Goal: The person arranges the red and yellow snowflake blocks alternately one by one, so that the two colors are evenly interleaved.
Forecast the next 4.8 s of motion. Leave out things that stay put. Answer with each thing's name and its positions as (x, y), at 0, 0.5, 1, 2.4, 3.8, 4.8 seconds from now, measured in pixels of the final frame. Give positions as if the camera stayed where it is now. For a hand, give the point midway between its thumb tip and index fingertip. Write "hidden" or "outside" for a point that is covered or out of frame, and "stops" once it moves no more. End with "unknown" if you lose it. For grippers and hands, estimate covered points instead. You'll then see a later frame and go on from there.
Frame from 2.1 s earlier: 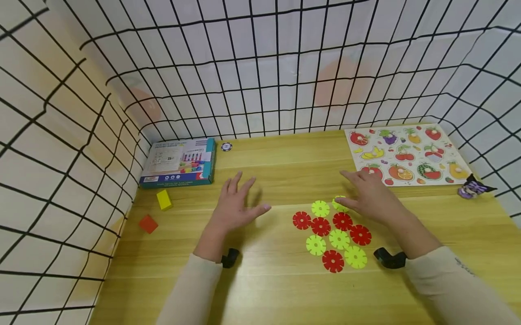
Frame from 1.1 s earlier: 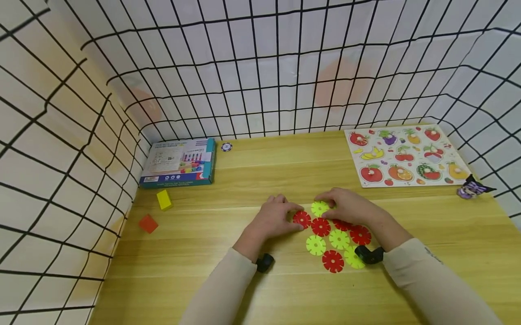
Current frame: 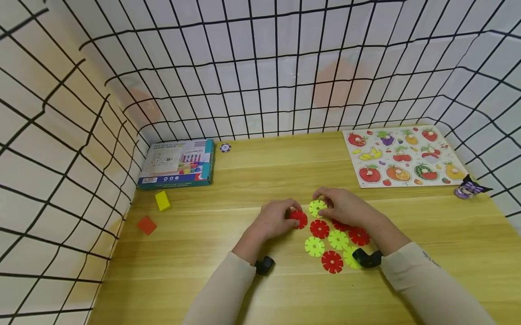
red snowflake block: (299, 218) (260, 214) (210, 215) (186, 217) (183, 217) (180, 214)
yellow snowflake block: (317, 208) (302, 206) (266, 211) (208, 218) (202, 217) (203, 217)
left hand: (304, 216) (265, 209) (214, 208) (188, 213) (185, 211) (212, 214)
right hand: (318, 206) (302, 204) (269, 209) (211, 216) (206, 214) (298, 231)

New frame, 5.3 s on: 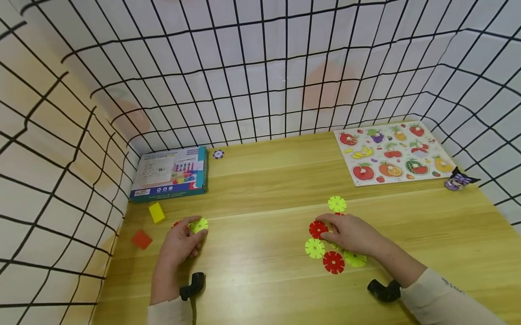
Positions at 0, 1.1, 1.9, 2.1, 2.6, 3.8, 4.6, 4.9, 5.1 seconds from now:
red snowflake block: (317, 229) (299, 229) (240, 241) (235, 239) (225, 234) (217, 221) stops
left hand: (208, 223) (208, 223) (208, 223) (208, 223) (208, 223) (207, 223) (210, 222) (218, 220) (220, 220)
right hand: (321, 229) (302, 226) (243, 238) (239, 236) (229, 230) (223, 218) (228, 218) (243, 222) (268, 214)

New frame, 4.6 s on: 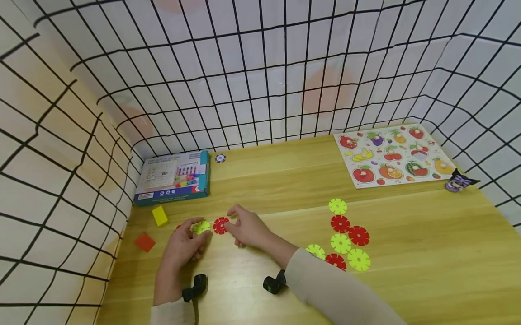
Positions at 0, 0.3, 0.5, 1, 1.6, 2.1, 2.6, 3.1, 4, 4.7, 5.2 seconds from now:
yellow snowflake block: (337, 207) (337, 207) (337, 207) (336, 206) (337, 205) (338, 203) (341, 206) (309, 211) (242, 225) stops
left hand: (212, 224) (220, 223) (222, 223) stops
right hand: (230, 221) (244, 224) (269, 216) (338, 199) (341, 201) (341, 201) (346, 202) (314, 206) (248, 223) (246, 222) (247, 218)

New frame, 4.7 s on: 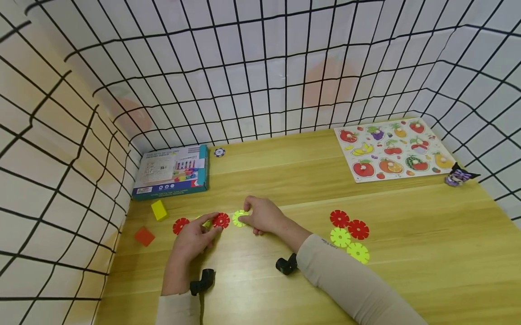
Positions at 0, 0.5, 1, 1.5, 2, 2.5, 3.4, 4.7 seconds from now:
red snowflake block: (339, 218) (339, 218) (339, 218) (339, 219) (338, 219) (339, 218) (336, 211) (260, 216)
left hand: (225, 220) (225, 220) (234, 219) (250, 217) stops
right hand: (246, 216) (247, 212) (279, 218) (325, 218) (342, 214) (342, 217) (339, 207) (263, 214)

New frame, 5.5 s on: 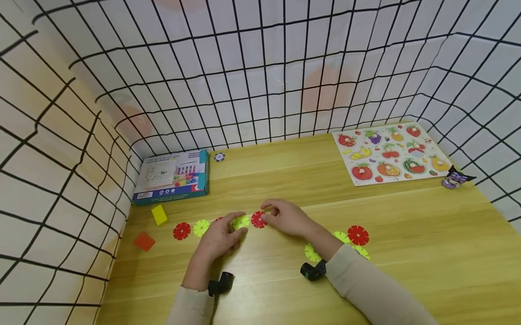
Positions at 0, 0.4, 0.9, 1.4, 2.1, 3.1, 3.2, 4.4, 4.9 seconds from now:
yellow snowflake block: (312, 253) (312, 253) (314, 250) (316, 250) (312, 244) (278, 217) stops
left hand: (250, 221) (256, 220) (269, 217) (268, 218) (268, 217) (268, 217) (268, 218) (284, 216) (285, 217)
right hand: (265, 212) (289, 216) (315, 248) (315, 251) (312, 242) (283, 216) (283, 217) (322, 237) (337, 261)

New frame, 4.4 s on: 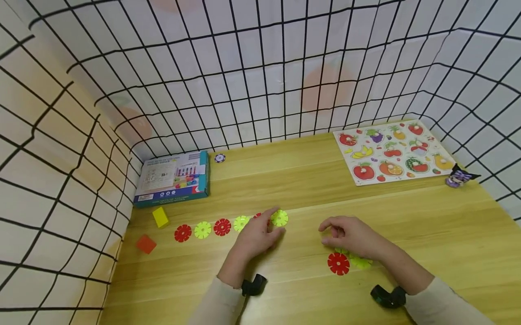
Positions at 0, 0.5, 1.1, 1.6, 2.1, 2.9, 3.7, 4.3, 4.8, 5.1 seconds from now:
red snowflake block: (339, 264) (337, 263) (335, 263) (333, 262) (327, 257) (298, 216) stops
left hand: (285, 217) (286, 218) (286, 218) (286, 218) (286, 218) (286, 218) (286, 217) (289, 221) (304, 218) (307, 214)
right hand: (323, 238) (339, 262) (335, 264) (334, 264) (328, 256) (301, 212) (301, 211) (305, 211) (332, 224) (340, 240)

